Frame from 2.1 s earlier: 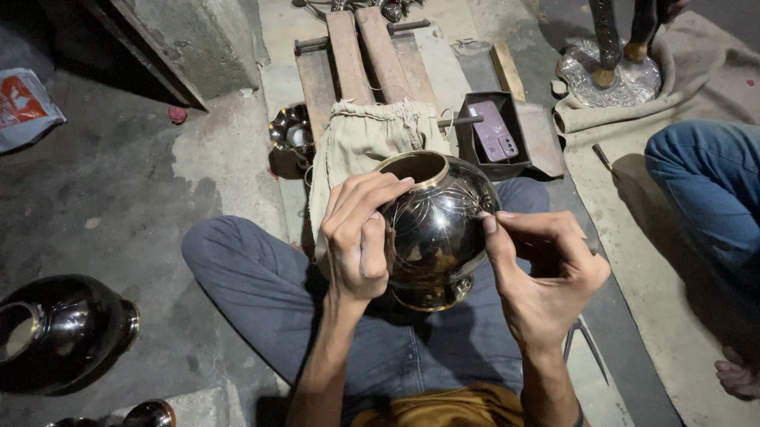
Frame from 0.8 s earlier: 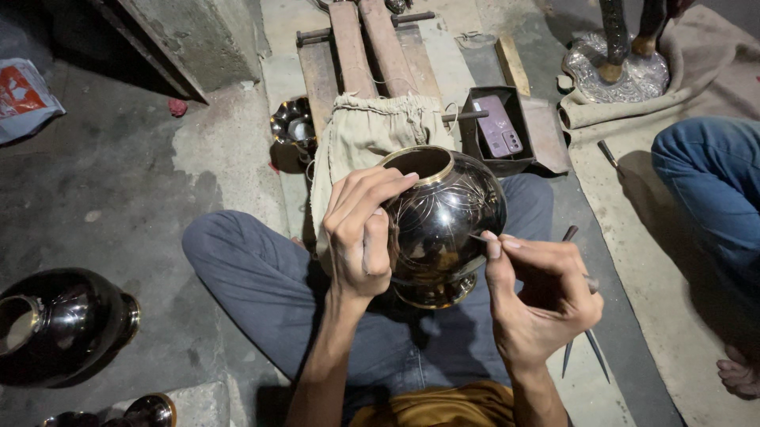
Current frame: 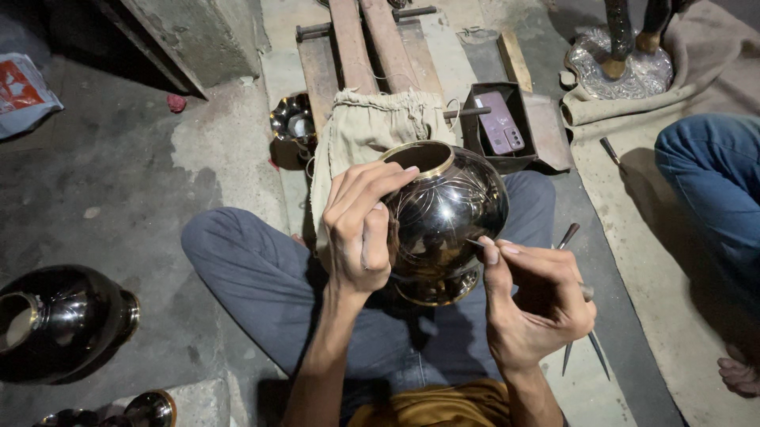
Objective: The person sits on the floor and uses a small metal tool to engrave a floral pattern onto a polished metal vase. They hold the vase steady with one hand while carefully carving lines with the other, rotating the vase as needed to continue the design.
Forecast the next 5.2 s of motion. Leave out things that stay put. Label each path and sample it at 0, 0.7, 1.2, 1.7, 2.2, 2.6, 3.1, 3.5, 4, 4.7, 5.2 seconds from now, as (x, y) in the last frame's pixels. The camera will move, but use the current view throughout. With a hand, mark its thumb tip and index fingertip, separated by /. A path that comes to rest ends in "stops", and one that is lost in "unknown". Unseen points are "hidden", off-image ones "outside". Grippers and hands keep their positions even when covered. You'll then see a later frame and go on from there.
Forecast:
thin metal engraving tool: (530, 266) (527, 269) (524, 267) (522, 271) (505, 196) (498, 188) (499, 187) (497, 183) (492, 181) (487, 179) (485, 178)
left hand: (381, 208)/(406, 171) (382, 203)/(408, 168) (381, 201)/(407, 168) (383, 201)/(409, 167) (393, 194)/(421, 164) (400, 190)/(428, 161) (402, 189)/(428, 158) (400, 190)/(428, 158) (396, 188)/(425, 159) stops
right hand: (491, 246)/(505, 251) (485, 249)/(502, 252) (484, 247)/(502, 253) (482, 256)/(498, 258) (469, 213)/(469, 195) (461, 207)/(462, 190) (464, 203)/(466, 188) (469, 207)/(466, 191) (465, 208)/(464, 193) (468, 212)/(468, 196) (468, 219)/(472, 198)

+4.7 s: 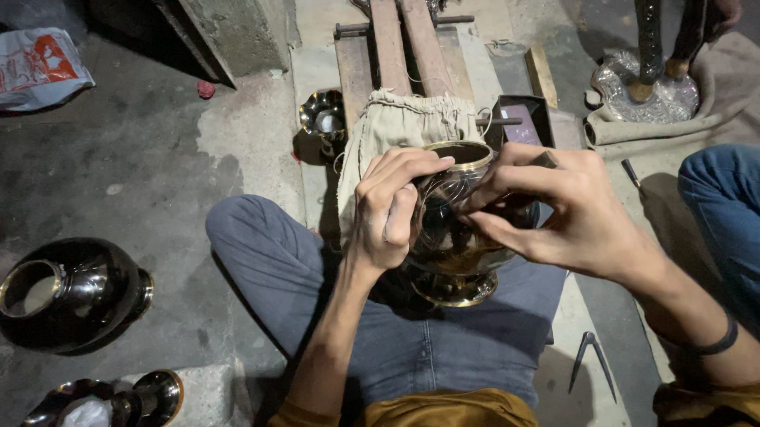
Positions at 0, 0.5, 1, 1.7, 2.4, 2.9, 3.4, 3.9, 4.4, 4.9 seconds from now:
thin metal engraving tool: (505, 189) (502, 188) (503, 182) (504, 184) (502, 190) (496, 191) (500, 194) (505, 198) (507, 201) (600, 183)
left hand: (410, 188)/(443, 162) (409, 187)/(441, 161) (408, 185)/(440, 159) (408, 185)/(441, 158) (406, 183)/(436, 158) (398, 183)/(430, 156) (396, 181)/(428, 156) (396, 181)/(428, 154) (395, 178)/(427, 154) (399, 187)/(429, 161)
right hand: (482, 221)/(484, 204) (482, 228)/(488, 207) (478, 208)/(478, 190) (476, 212)/(482, 195) (481, 227)/(485, 207) (475, 229)/(478, 207) (479, 235)/(478, 216) (483, 241)/(487, 217) (484, 243)/(485, 219) (579, 201)/(590, 188)

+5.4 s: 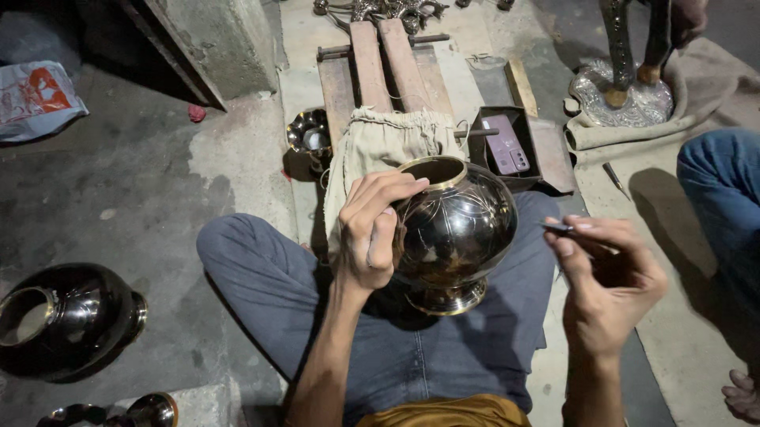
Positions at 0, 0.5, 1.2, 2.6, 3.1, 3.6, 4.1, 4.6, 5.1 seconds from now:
thin metal engraving tool: (588, 235) (542, 240) (544, 234) (554, 220) (593, 200) (610, 208) (611, 220) (570, 234) (556, 240)
right hand: (562, 239)/(575, 233) (515, 236)/(527, 227) (510, 229)/(521, 221) (525, 220)/(536, 205) (560, 204)/(575, 189) (592, 203)/(604, 194) (596, 213)/(603, 210) (547, 233)/(556, 226) (514, 234)/(529, 222)

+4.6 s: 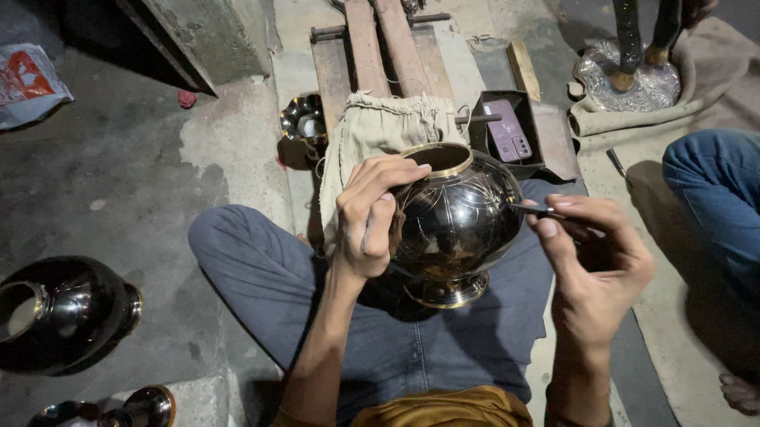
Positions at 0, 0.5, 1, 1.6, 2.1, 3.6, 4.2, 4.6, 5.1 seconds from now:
black engraved metal vase: (452, 219) (455, 221) (455, 222) (460, 228) (473, 241) (464, 230) (463, 226) stops
thin metal engraving tool: (568, 221) (553, 227) (557, 225) (617, 226) (617, 243) (520, 192) (514, 184) (507, 189) (507, 194)
left hand: (389, 197)/(417, 170) (390, 200)/(418, 170) (391, 200)/(419, 170) (388, 207)/(419, 174) (389, 214)/(427, 176) (405, 197)/(440, 167) stops
right hand: (544, 220)/(554, 213) (511, 222)/(526, 209) (515, 216)/(529, 204) (582, 216)/(599, 213) (576, 237)/(597, 229) (483, 228)/(482, 206) (480, 223)/(483, 201) (484, 232)/(486, 210) (485, 238)/(489, 214)

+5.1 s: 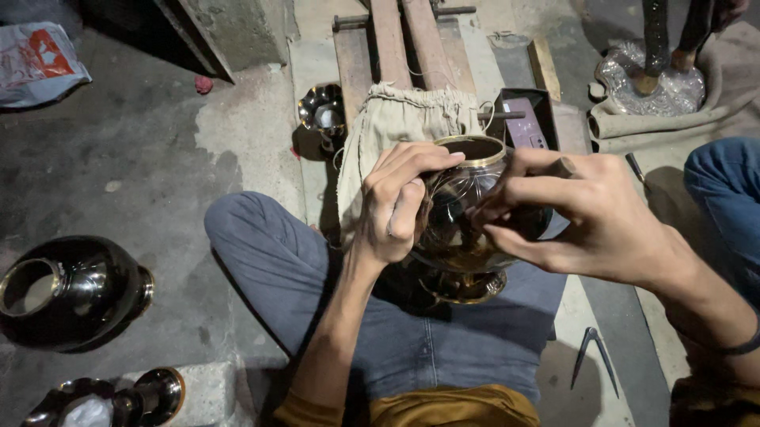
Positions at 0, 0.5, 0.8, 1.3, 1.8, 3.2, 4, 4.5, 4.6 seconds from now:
thin metal engraving tool: (519, 191) (523, 198) (518, 193) (521, 195) (524, 196) (574, 220) (573, 223) (575, 217) (575, 217)
right hand: (496, 233)/(500, 210) (496, 240)/(505, 216) (494, 230)/(496, 210) (492, 233)/(501, 212) (496, 236)/(507, 216) (528, 211)/(543, 201) stops

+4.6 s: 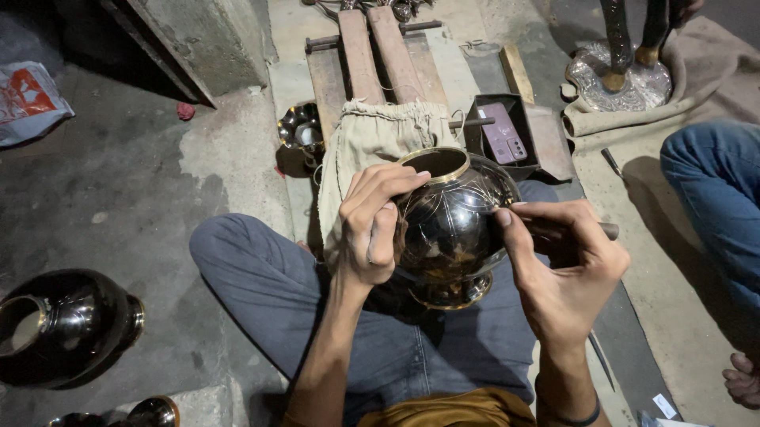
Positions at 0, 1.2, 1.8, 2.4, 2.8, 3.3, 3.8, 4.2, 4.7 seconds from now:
thin metal engraving tool: (551, 221) (551, 238) (548, 244) (540, 262) (537, 268) (532, 271) (531, 273) (528, 275) (525, 281)
right hand: (506, 213)/(518, 207) (505, 223)/(519, 225) (502, 229)/(519, 228) (498, 240)/(513, 245) (493, 245)/(511, 248) (491, 247)/(508, 253) (490, 250)/(506, 254) (488, 250)/(505, 255) (484, 254)/(497, 261)

